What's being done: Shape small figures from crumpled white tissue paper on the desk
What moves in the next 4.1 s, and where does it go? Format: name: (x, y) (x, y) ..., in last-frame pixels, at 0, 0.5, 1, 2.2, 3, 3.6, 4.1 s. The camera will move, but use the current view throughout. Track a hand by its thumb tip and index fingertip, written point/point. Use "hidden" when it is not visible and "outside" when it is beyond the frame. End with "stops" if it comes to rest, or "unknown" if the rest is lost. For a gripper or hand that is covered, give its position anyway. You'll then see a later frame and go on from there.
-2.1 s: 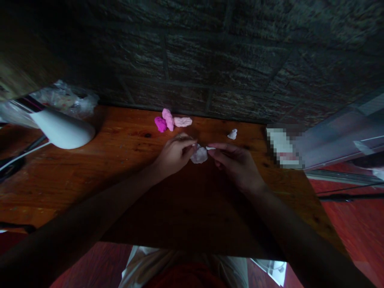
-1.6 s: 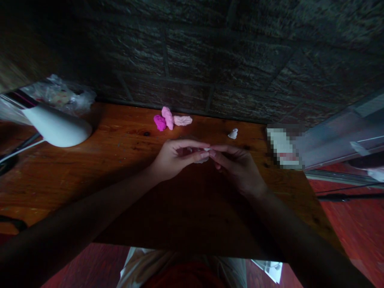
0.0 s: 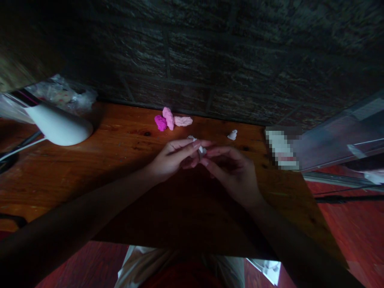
tiny white tissue scrap: (201, 150) (201, 148) (199, 155) (201, 147) (196, 149) (217, 142) (212, 146)
left hand: (206, 144)/(213, 148) (209, 155)/(212, 151) (208, 162)/(208, 158) (210, 155)/(216, 144) (207, 157)/(199, 157) (199, 138)/(198, 133) (198, 154)/(198, 157)
right hand: (202, 162)/(207, 156) (204, 160)/(200, 158) (205, 161)/(201, 165) (209, 154)/(208, 150) (205, 160)/(204, 151) (217, 146)/(218, 140) (213, 149)/(212, 144)

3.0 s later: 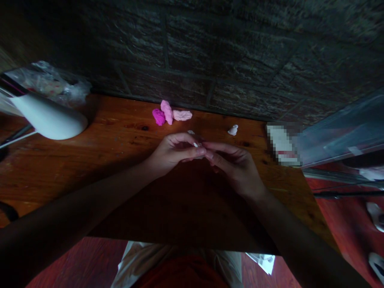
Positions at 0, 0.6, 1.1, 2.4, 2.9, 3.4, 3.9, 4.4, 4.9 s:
tiny white tissue scrap: (196, 145) (217, 138) (212, 142) (205, 144) (199, 140) (193, 138) (198, 144) stops
left hand: (207, 153)/(199, 153) (199, 134)/(198, 129) (197, 151)/(197, 153) (212, 153)/(215, 145) (203, 137)/(196, 148) (206, 144)/(203, 148) (211, 151)/(205, 157) (210, 150)/(206, 154) (210, 153)/(207, 155)
right hand: (205, 156)/(203, 147) (218, 142)/(218, 136) (213, 146)/(212, 139) (212, 149)/(206, 153) (207, 150)/(201, 148) (208, 150)/(201, 151) (202, 156)/(200, 160) stops

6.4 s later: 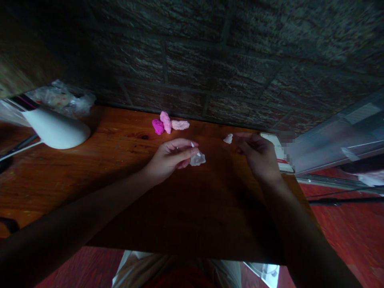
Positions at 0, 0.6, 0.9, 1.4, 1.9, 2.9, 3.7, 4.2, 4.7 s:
small white tissue figure: (229, 138) (228, 138) (223, 140) (204, 153) stops
tiny white tissue scrap: (193, 145) (193, 145) (194, 144) (200, 147) hidden hidden hidden hidden hidden
left hand: (200, 153)/(197, 148) (200, 153)/(196, 143) (201, 151)/(191, 147) (201, 156)/(202, 148) (203, 158)/(201, 153) (204, 159)/(198, 156) (202, 157)/(200, 153) stops
right hand: (231, 139)/(231, 138) (226, 142)/(227, 139) (219, 146)/(221, 141) (201, 161)/(201, 153) stops

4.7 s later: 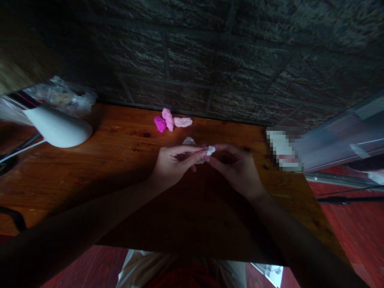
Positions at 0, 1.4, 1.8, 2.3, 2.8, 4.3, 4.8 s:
left hand: (206, 155)/(207, 150) (200, 142)/(200, 136) (208, 157)/(210, 151) (209, 159)/(207, 146) (208, 158)/(204, 147) (210, 153)/(214, 149) (210, 152)/(209, 154)
right hand: (205, 159)/(207, 151) (211, 159)/(209, 149) (212, 162)/(208, 148) (210, 156)/(212, 151) (215, 153)/(219, 151) (213, 154)/(213, 149) (215, 158)/(216, 153)

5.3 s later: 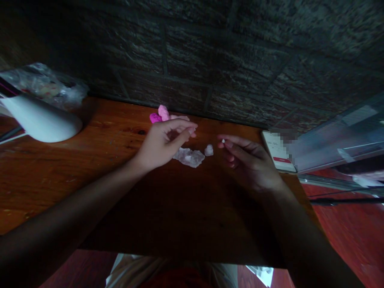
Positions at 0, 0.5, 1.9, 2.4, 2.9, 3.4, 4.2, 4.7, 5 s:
tiny white tissue scrap: (223, 141) (210, 147) (210, 146) (211, 151) (223, 141) (216, 149) stops
left hand: (195, 131)/(198, 130) (208, 150)/(204, 147) (210, 149)/(208, 148) (214, 150)/(212, 150) (206, 140)/(205, 135) (209, 154)/(209, 153) (212, 152)/(211, 153) stops
right hand: (222, 144)/(219, 137) (213, 148)/(209, 147) (211, 150)/(208, 150) (211, 151)/(207, 153) (223, 145)/(221, 143) (216, 150)/(214, 152) stops

